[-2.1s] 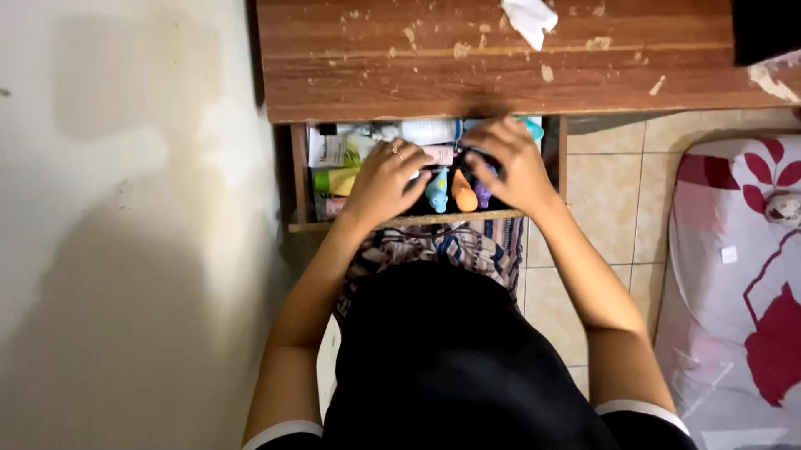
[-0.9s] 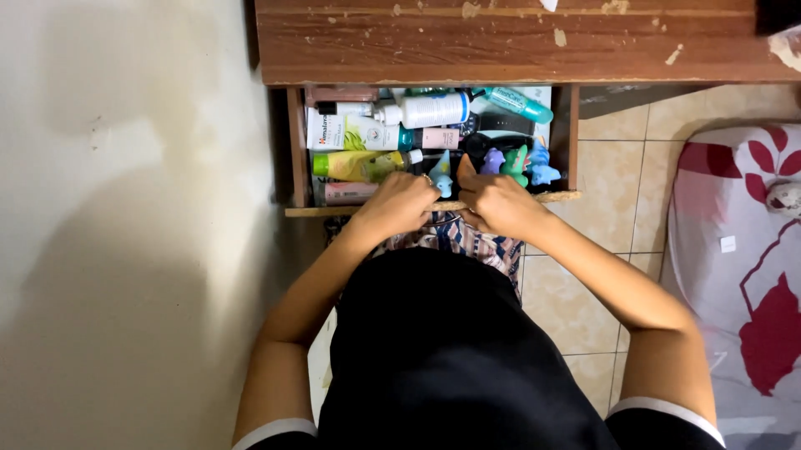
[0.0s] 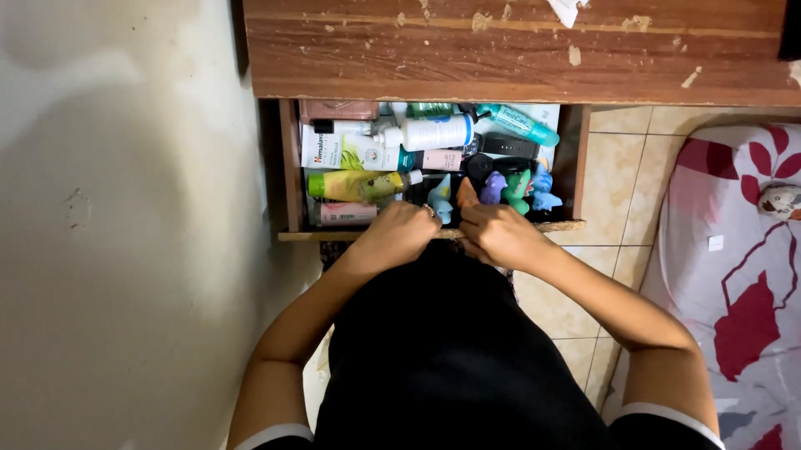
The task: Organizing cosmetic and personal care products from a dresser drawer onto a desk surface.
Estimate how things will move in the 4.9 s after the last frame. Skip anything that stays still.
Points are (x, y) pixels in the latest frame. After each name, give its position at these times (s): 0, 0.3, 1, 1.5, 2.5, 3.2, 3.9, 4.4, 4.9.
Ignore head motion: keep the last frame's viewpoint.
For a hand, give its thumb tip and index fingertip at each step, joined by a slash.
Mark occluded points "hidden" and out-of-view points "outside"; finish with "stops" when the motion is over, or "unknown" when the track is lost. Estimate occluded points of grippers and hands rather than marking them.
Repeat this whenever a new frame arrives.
wooden drawer: (432, 167) (432, 170) (453, 153) stops
white bottle with blue label: (431, 132) (431, 132) (431, 132) (422, 127) (457, 129) (513, 90) (491, 84) (488, 111) (498, 129)
left hand: (425, 231)/(423, 232) (425, 232)/(424, 233) (414, 162)/(408, 141) (396, 142)/(394, 110) (439, 145)/(420, 77) (488, 170)/(485, 89) (468, 166)/(451, 83) (435, 182)/(451, 92) (445, 177)/(472, 105)
right hand: (465, 243)/(475, 238) (468, 242)/(477, 238) (465, 204)/(464, 198) (446, 154)/(436, 120) (464, 163)/(467, 115) (512, 123)/(486, 89) (483, 139)/(506, 87) (480, 157)/(517, 93) (472, 171)/(481, 120)

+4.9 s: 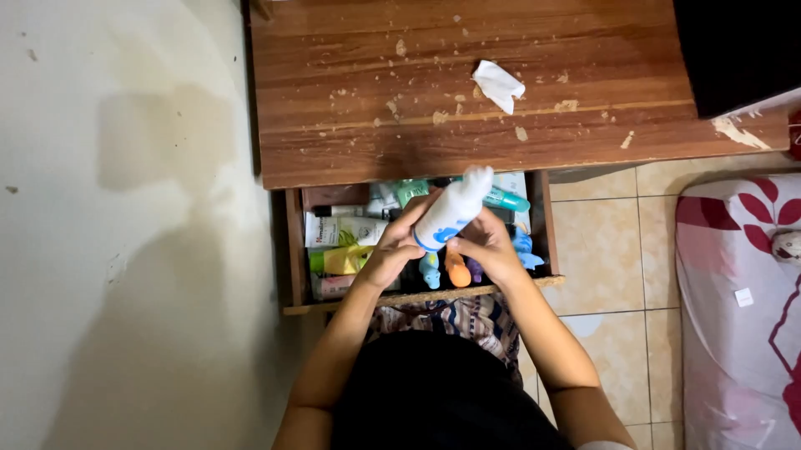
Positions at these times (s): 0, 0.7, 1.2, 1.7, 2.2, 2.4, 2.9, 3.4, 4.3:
white bottle with blue label: (452, 211) (427, 166) (367, 61) (332, 11) outside outside (305, 31) stops
Himalaya face wash tube: (350, 231) (350, 231) (350, 231) (350, 231) (350, 231) (350, 231) (350, 231) (350, 231) (358, 214)
left hand: (423, 252)/(438, 193) (426, 192)/(421, 154) (381, 95)/(366, 53) (356, 50)/(334, 2) (352, 38)/outside (348, 36)/outside (335, 57)/(269, 18) (360, 144)/(338, 111) (380, 220)/(393, 195)
right hand: (449, 245)/(450, 202) (433, 196)/(429, 159) (387, 98)/(387, 46) (360, 56)/outside (356, 45)/outside (357, 44)/outside (381, 21)/outside (414, 79)/(421, 44) (404, 200)/(396, 192)

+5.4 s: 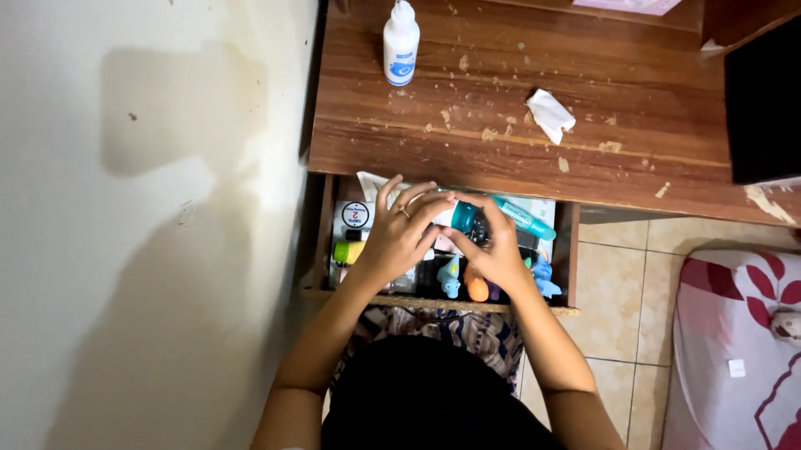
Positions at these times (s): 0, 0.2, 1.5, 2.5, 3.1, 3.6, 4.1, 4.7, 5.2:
Himalaya face wash tube: (419, 206) (425, 194) (477, 190) (496, 58) (483, 1) (473, 7) (450, 36) stops
left hand: (442, 226)/(449, 202) (447, 223)/(444, 201) (457, 206)/(451, 177) (458, 100)/(451, 72) (449, 95)/(441, 66) (450, 97)/(444, 68) (448, 94)/(441, 67) (449, 97)/(447, 75) (440, 165)/(441, 142)
right hand: (446, 231)/(457, 198) (458, 227)/(474, 194) (472, 222)/(484, 189) (485, 85)/(494, 65) (471, 35)/(480, 11) (464, 41)/(474, 15) (485, 49)/outside (492, 61)/(517, 29) (504, 143)/(505, 135)

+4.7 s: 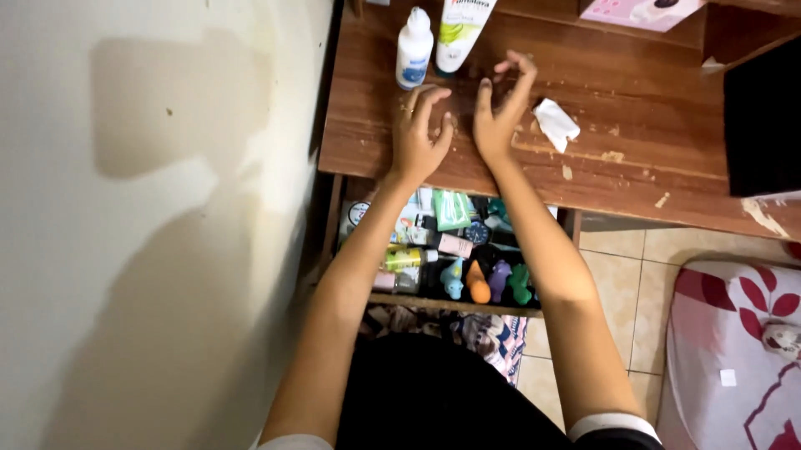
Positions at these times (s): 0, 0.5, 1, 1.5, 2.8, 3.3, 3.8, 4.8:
small clear bottle with yellow label: (408, 257) (408, 257) (408, 257) (400, 253) (463, 193) (495, 178) (519, 150) (497, 48)
left hand: (446, 113)/(445, 91) (437, 174)/(439, 152) (408, 263)/(410, 243) (401, 265)/(410, 247) (472, 214)/(450, 177) (447, 206)/(430, 174) (447, 184)/(433, 157) (453, 143)/(446, 133)
right hand: (486, 81)/(510, 52) (498, 157)/(499, 148) (452, 214)/(444, 207) (448, 224)/(439, 216) (453, 231)/(463, 197) (480, 213)/(490, 182) (497, 185)/(513, 151) (481, 78)/(500, 48)

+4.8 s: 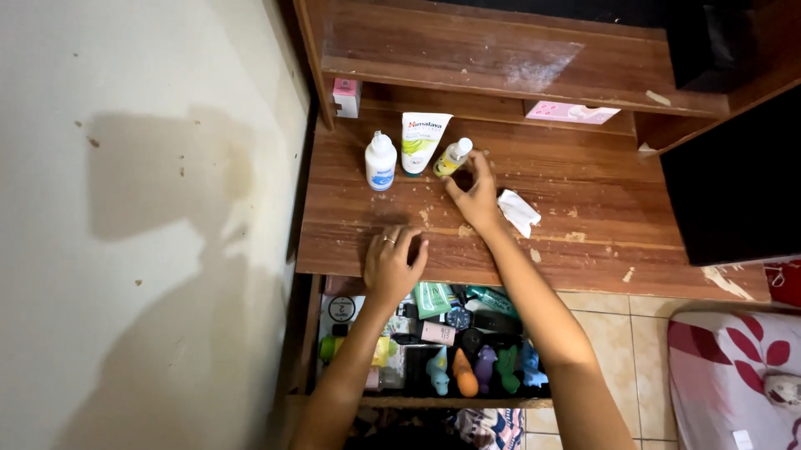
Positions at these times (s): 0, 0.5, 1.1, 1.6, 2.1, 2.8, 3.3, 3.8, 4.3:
slim white vial with black cap: hidden hidden hidden hidden hidden hidden (364, 327) (357, 324) (371, 301)
left hand: (424, 241)/(415, 232) (423, 240)/(417, 230) (424, 241)/(416, 231) (420, 243)/(410, 223) (417, 257)/(411, 232) (365, 331)/(365, 319) (359, 331)/(365, 322) (363, 328)/(359, 311) (360, 296)/(355, 272)
right hand: (444, 176)/(457, 150) (443, 177)/(452, 151) (464, 180)/(469, 130) (477, 171)/(484, 143) (476, 181)/(481, 152) (399, 301)/(386, 293) (383, 335)/(368, 320) (391, 327)/(377, 310) (392, 343)/(398, 290)

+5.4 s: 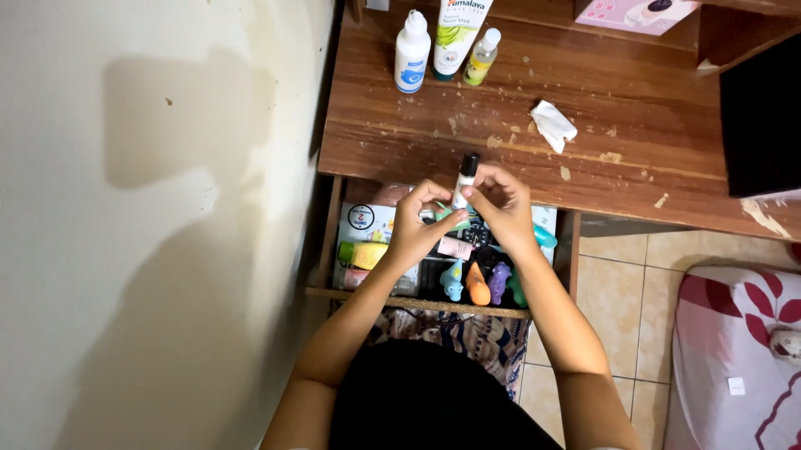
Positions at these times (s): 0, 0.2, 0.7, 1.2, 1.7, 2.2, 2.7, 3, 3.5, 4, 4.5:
slim white vial with black cap: (464, 181) (466, 169) (455, 83) (451, 79) (445, 79) (440, 79) (443, 78) (443, 78) (443, 78) (443, 78) hidden
left hand: (466, 214)/(452, 202) (463, 197)/(452, 186) (441, 114)/(434, 81) (441, 119)/(430, 73) (440, 118)/(430, 71) (441, 117)/(430, 73) (433, 108)/(427, 91) (432, 107)/(427, 99) (439, 144)/(436, 131) (393, 248)/(394, 235) (362, 248)/(372, 240)
right hand: (465, 190)/(466, 175) (466, 182)/(467, 165) (458, 93)/(464, 73) (451, 86)/(458, 67) (448, 85)/(452, 67) (444, 89)/(449, 64) (465, 90)/(466, 69) (463, 86)/(469, 78) (469, 97)/(472, 99) (439, 201)/(442, 204) (413, 231)/(410, 225)

